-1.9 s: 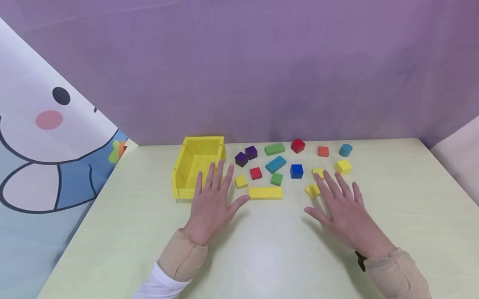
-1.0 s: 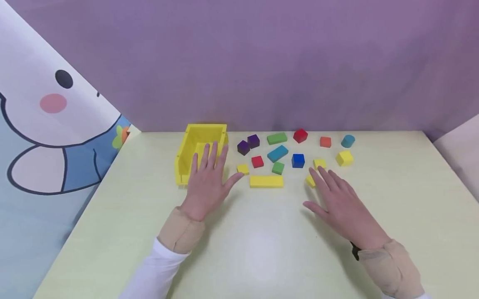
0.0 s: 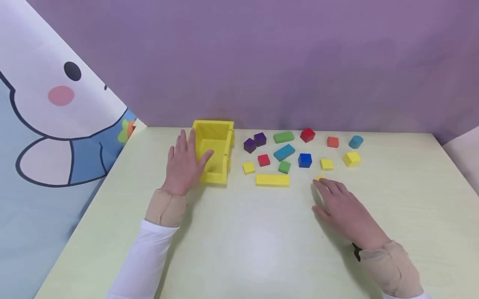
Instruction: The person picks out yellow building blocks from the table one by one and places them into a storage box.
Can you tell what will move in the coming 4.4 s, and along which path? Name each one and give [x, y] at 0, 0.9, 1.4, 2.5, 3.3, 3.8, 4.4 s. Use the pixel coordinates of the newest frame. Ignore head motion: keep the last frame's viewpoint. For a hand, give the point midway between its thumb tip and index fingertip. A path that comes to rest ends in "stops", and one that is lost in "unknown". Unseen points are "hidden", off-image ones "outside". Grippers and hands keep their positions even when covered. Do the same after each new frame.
small yellow square block: [319, 179] [319, 179] [317, 185] [305, 170] [271, 158] [250, 155] [222, 153]
left hand: [200, 141] [189, 151] stops
right hand: [313, 196] [315, 194] [316, 190] [301, 176] [267, 163] [244, 159] [217, 157]

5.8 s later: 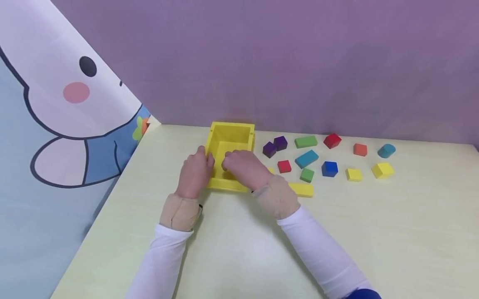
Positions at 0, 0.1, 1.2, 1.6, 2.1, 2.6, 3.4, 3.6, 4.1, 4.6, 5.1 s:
long yellow block: [299, 189] [299, 189] [299, 189] [299, 189] [299, 189] [299, 189] [299, 199] [299, 199] [295, 192] [283, 187] [271, 176]
right hand: [227, 169] [228, 170] [229, 165] [252, 168] [269, 178] [278, 191] [285, 192] [284, 190] [278, 182] [270, 177] [260, 170]

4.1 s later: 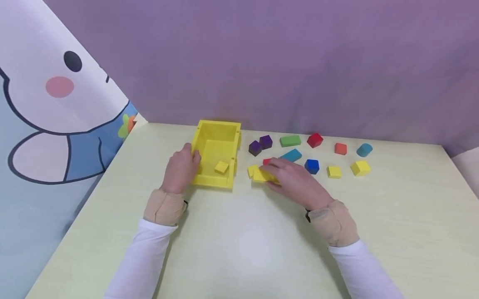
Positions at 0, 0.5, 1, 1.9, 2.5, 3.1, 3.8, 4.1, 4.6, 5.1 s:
long yellow block: [266, 175] [258, 170] [249, 162] [233, 151] [220, 142] [215, 135] [211, 138] stops
right hand: [263, 179] [254, 173] [245, 166] [231, 155] [219, 145] [210, 139] [208, 142] [209, 143] stops

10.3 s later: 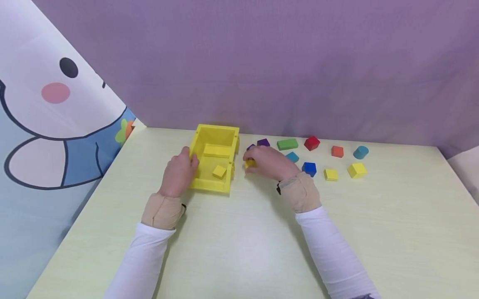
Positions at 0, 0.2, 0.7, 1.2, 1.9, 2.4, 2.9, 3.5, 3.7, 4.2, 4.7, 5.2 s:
small yellow square block: [251, 164] [250, 163] [249, 160] [247, 158] [244, 153] [238, 150] [232, 150] [223, 150] [221, 151] [220, 152] [218, 154] [215, 157]
right hand: [243, 168] [243, 167] [241, 165] [237, 162] [235, 156] [230, 154] [224, 152] [215, 152] [213, 153] [212, 156] [211, 158] [210, 160]

